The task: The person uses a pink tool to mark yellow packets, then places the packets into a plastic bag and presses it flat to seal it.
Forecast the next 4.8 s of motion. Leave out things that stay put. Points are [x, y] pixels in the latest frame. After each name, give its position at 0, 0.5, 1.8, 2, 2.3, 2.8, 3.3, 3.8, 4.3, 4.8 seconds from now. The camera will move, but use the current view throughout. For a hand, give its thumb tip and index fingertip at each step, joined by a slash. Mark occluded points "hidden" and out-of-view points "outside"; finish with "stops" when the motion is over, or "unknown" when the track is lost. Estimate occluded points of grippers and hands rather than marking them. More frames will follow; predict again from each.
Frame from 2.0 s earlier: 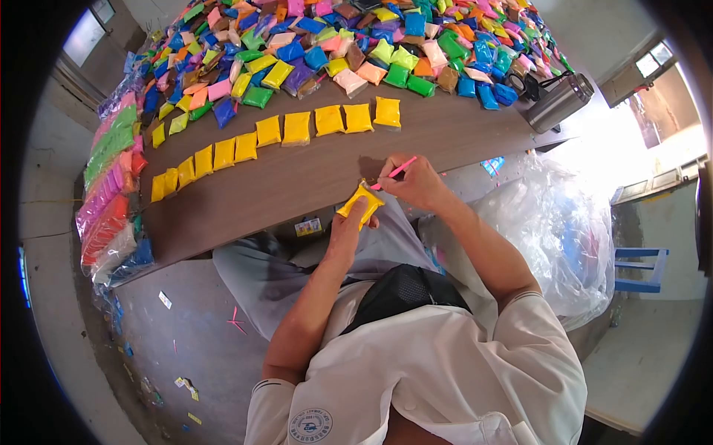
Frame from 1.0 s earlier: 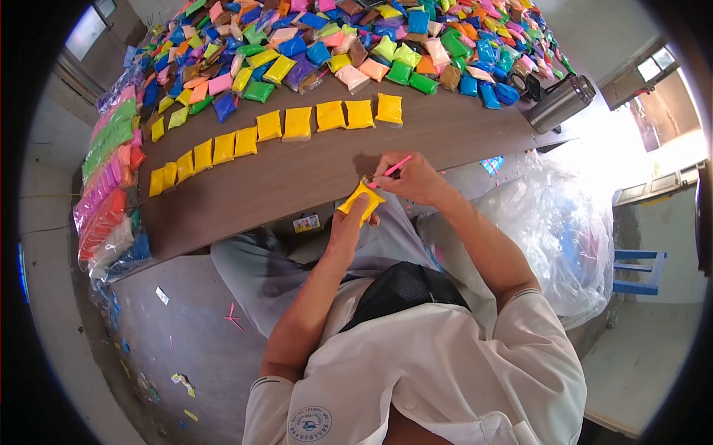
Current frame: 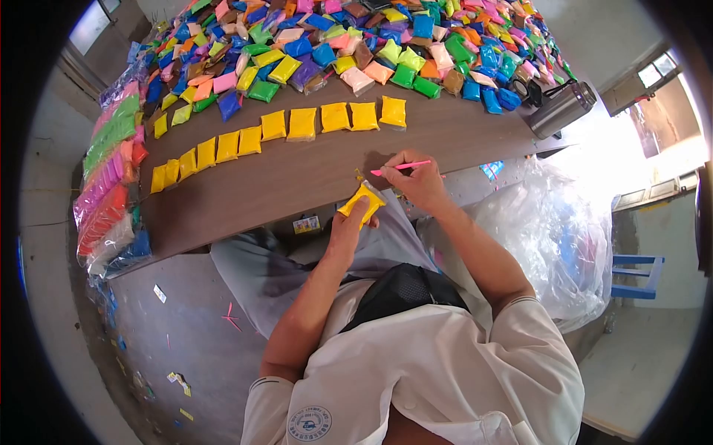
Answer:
pink plastic tool: [402, 167] [378, 166] [404, 162] [397, 169] [484, 156] [476, 125] stops
yellow packet: [362, 202] [361, 205] [372, 222] [376, 222] [367, 222] [374, 223] [387, 240] [420, 109] stops
left hand: [365, 198]/[374, 204] [364, 199]/[373, 206] [376, 217]/[384, 226] [381, 217]/[388, 227] [370, 218]/[378, 228] [380, 220]/[385, 233] [398, 248]/[395, 245] [374, 224]/[377, 234] [362, 220]/[365, 230] [359, 220]/[361, 229]
right hand: [384, 173]/[388, 172] [368, 176]/[369, 172] [399, 161]/[398, 158] [390, 168]/[389, 166] [476, 150]/[479, 149] [488, 120]/[487, 110] [393, 238]/[392, 230] [429, 106]/[432, 103] [396, 117]/[397, 95] [362, 124]/[361, 100]

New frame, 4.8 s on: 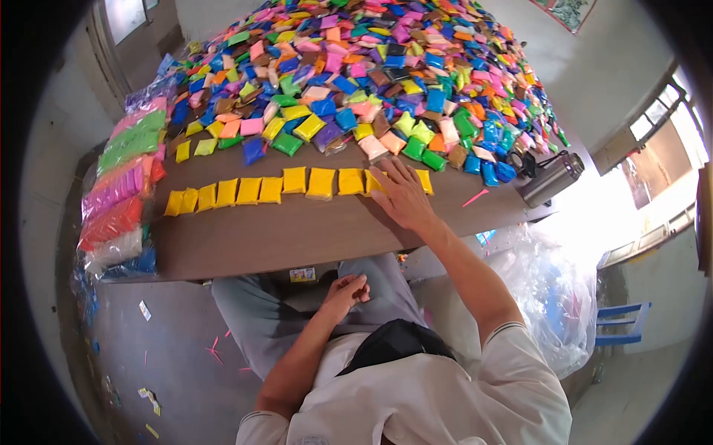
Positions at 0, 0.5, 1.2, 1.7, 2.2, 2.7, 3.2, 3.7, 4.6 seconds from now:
large translucent plastic sack: [540, 298] [540, 298] [540, 298] [540, 298] [540, 298] [540, 298] [528, 312] [536, 310] [544, 314]
left hand: [362, 277]/[363, 285] [361, 278]/[363, 285] [353, 276]/[355, 287] [334, 282]/[335, 287] [332, 284]/[331, 285] [326, 283]/[325, 283] stops
right hand: [376, 192]/[377, 170] [334, 194]/[335, 168] [259, 200]/[259, 171] [252, 208]/[253, 181] [417, 264]/[421, 254] [558, 263]/[555, 269] [554, 290]/[565, 288] [580, 286]/[582, 288] [542, 281]/[545, 276]

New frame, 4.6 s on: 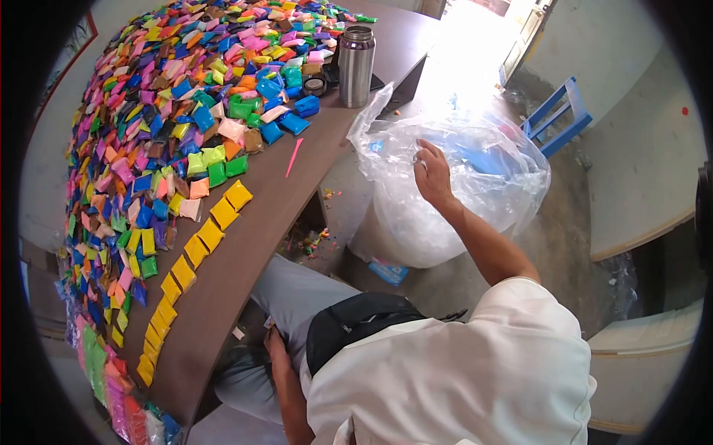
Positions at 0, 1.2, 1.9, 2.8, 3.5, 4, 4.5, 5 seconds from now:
right hand: [420, 162]/[419, 157] [472, 81]/[466, 78] [484, 150]/[484, 157] [465, 151]/[464, 162] [468, 166]/[475, 153] [447, 128]/[447, 126] [498, 117]/[491, 121] [509, 131]/[505, 130]

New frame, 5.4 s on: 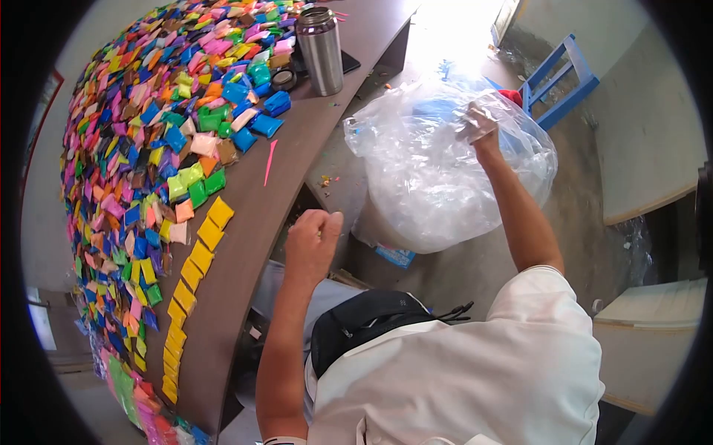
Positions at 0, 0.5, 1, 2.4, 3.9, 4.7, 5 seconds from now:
small clear plastic bag: hidden hidden [416, 192] [405, 203] [399, 187] [381, 194] [386, 195]
left hand: [337, 220]/[328, 229] [410, 200]/[392, 198] [389, 206]/[379, 219] [373, 198]/[378, 220] [375, 162]/[375, 178] [364, 185]/[365, 198] [371, 188]/[369, 206]
right hand: [469, 113]/[462, 116] [448, 114]/[445, 129] [442, 115]/[450, 122] [442, 132]/[450, 150] [441, 144]/[429, 142] [408, 146]/[412, 142] [418, 139]/[417, 141]

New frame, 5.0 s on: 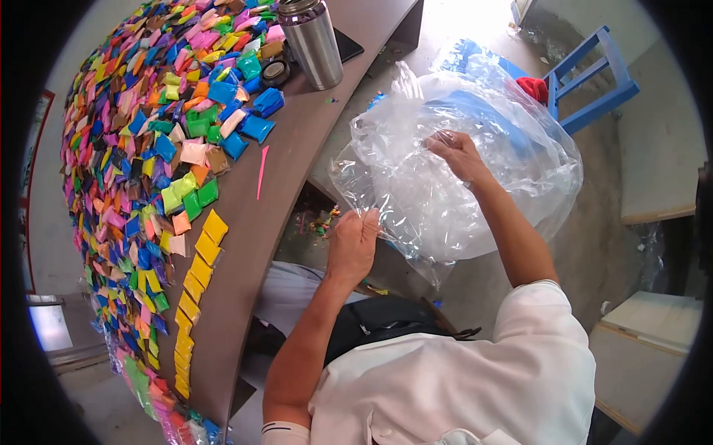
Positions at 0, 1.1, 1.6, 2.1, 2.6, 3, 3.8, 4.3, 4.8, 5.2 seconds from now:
small clear plastic bag: [388, 217] [264, 283] [269, 289] [272, 297] [267, 313] [223, 325] [221, 323] [215, 322] [219, 322] [213, 324]
left hand: [370, 211]/[369, 226] [243, 305]/[267, 313] [248, 324]/[268, 329] [254, 330]/[273, 336] [252, 333]/[274, 334] [237, 347]/[260, 345] [218, 372]/[219, 367] [215, 367]/[216, 365] [226, 368]/[221, 367] [221, 370]/[214, 369]
right hand: [429, 143]/[428, 145] [377, 142]/[387, 116] [454, 150]/[463, 146] [467, 137]/[491, 124] [375, 182]/[368, 178] [245, 358]/[238, 343] [251, 365]/[244, 362] [249, 371]/[245, 366] [243, 359]/[239, 356] [240, 362]/[236, 358]

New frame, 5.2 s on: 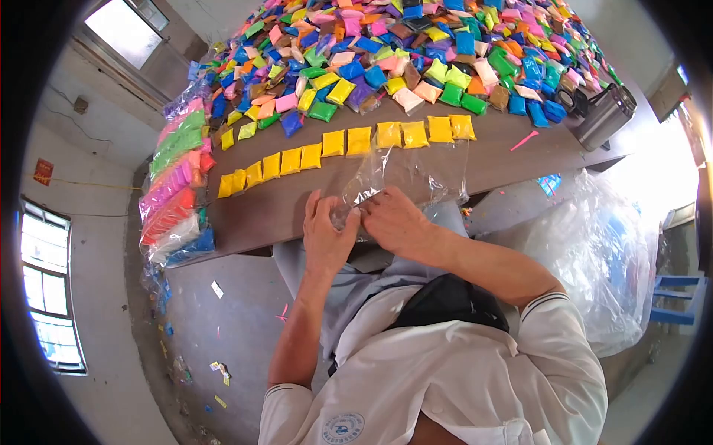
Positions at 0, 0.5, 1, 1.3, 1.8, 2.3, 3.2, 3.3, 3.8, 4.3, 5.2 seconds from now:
yellow packet: [462, 128] [462, 128] [462, 128] [462, 128] [462, 128] [462, 128] [464, 124] [465, 123] [466, 121] [438, 236] [340, 199]
yellow packet: [439, 129] [439, 129] [439, 129] [439, 129] [439, 129] [439, 129] [436, 130] [436, 131] [458, 128] [414, 257] [329, 210]
small clear plastic bag: [403, 176] [391, 189] [352, 196] [372, 184] [359, 179] [354, 203] [373, 182] [373, 183] [374, 185] [377, 186] [371, 183]
left hand: [352, 213]/[338, 205] [316, 196]/[326, 198] [280, 197]/[297, 197] [306, 195]/[320, 197] [299, 189]/[309, 189] [305, 194]/[315, 195] [309, 198]/[321, 202] [307, 197]/[320, 201] [307, 200]/[319, 202] [310, 198]/[322, 200] [303, 200]/[320, 202]
right hand: [376, 227]/[374, 221] [371, 241]/[362, 229] [403, 223]/[397, 197] [361, 220]/[349, 202] [356, 229]/[340, 205] [451, 216]/[438, 207] [442, 135]/[436, 108] [437, 146]/[429, 115] [458, 135]/[459, 108] [430, 277]/[403, 205] [326, 215]/[338, 192]

